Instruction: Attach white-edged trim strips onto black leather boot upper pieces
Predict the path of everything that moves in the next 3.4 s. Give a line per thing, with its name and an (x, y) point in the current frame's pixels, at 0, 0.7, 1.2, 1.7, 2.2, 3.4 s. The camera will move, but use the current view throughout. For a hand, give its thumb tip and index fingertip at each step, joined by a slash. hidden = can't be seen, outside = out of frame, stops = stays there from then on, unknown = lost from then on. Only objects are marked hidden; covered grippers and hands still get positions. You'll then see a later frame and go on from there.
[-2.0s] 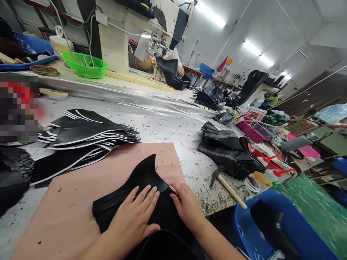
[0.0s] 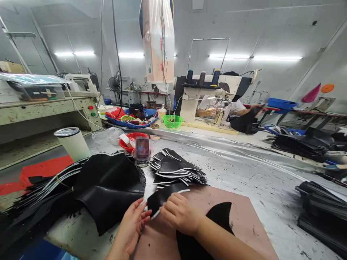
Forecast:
black leather boot upper: (206, 235) (206, 235) (206, 235) (206, 235) (210, 250) outside
white-edged black trim strip: (163, 196) (174, 211) (176, 211) (180, 208) (184, 200) (191, 213)
white tape backing strip: (171, 198) (182, 212) (183, 213) (218, 210) hidden hidden
left hand: (145, 199)/(143, 197) (166, 231)/(163, 236) (167, 232)/(162, 239) (164, 210)/(161, 215) (166, 206)/(169, 209) outside/(180, 259)
right hand: (159, 208)/(160, 210) (162, 242)/(166, 249) (163, 239)/(165, 247) (250, 204)/(253, 204) outside (181, 241)/(184, 241)

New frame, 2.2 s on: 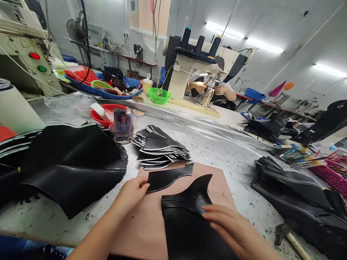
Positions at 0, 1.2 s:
black leather boot upper: (192, 220) (188, 247)
white-edged black trim strip: (168, 178) (175, 189)
left hand: (149, 185)/(151, 186) (153, 252)/(162, 231)
right hand: (228, 242)/(215, 230) (163, 214)/(165, 213)

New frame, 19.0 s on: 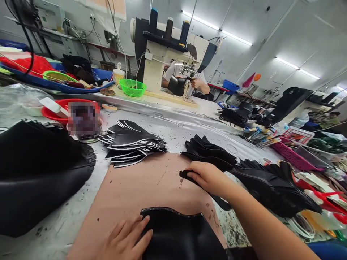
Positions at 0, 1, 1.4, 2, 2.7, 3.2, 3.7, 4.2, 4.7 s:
black leather boot upper: (179, 235) (175, 237) (175, 237) (176, 232) (176, 233) (181, 240) (184, 241) (184, 243) (191, 245)
curved black leather vamp piece: (209, 189) (210, 225) (195, 213) (178, 197) (178, 196) (180, 202) (184, 193) (184, 187) (184, 190)
right hand: (190, 173)/(185, 174) (177, 202)/(186, 210) (171, 194)/(175, 198) (150, 196)/(156, 199) (154, 197)/(160, 194) (158, 195)/(168, 192) (190, 174)/(188, 179) (192, 187)/(188, 175) (192, 194)/(187, 183)

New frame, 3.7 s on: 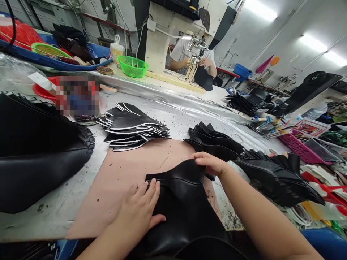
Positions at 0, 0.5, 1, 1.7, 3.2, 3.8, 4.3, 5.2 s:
black leather boot upper: (182, 224) (182, 225) (188, 227) (191, 224) (182, 212) (177, 217) (171, 204) (167, 217)
curved black leather vamp piece: (183, 179) (183, 174) (183, 176) (183, 173) (182, 172) (182, 175) (190, 168) (190, 179)
white-edged black trim strip: hidden hidden hidden hidden hidden (130, 143) (127, 126) (149, 149)
left hand: (163, 215)/(159, 183) (164, 209)/(163, 182) (174, 213)/(171, 184) (178, 213)/(178, 184) (193, 215)/(197, 189) (119, 147)/(119, 141) (124, 131)/(123, 132) (141, 168)/(139, 171)
right hand: (192, 161)/(189, 166) (192, 174)/(189, 162) (192, 180)/(187, 170) (196, 182)/(191, 162) (212, 202)/(200, 189) (188, 188)/(183, 191) (148, 169)/(140, 172) (139, 170)/(135, 180)

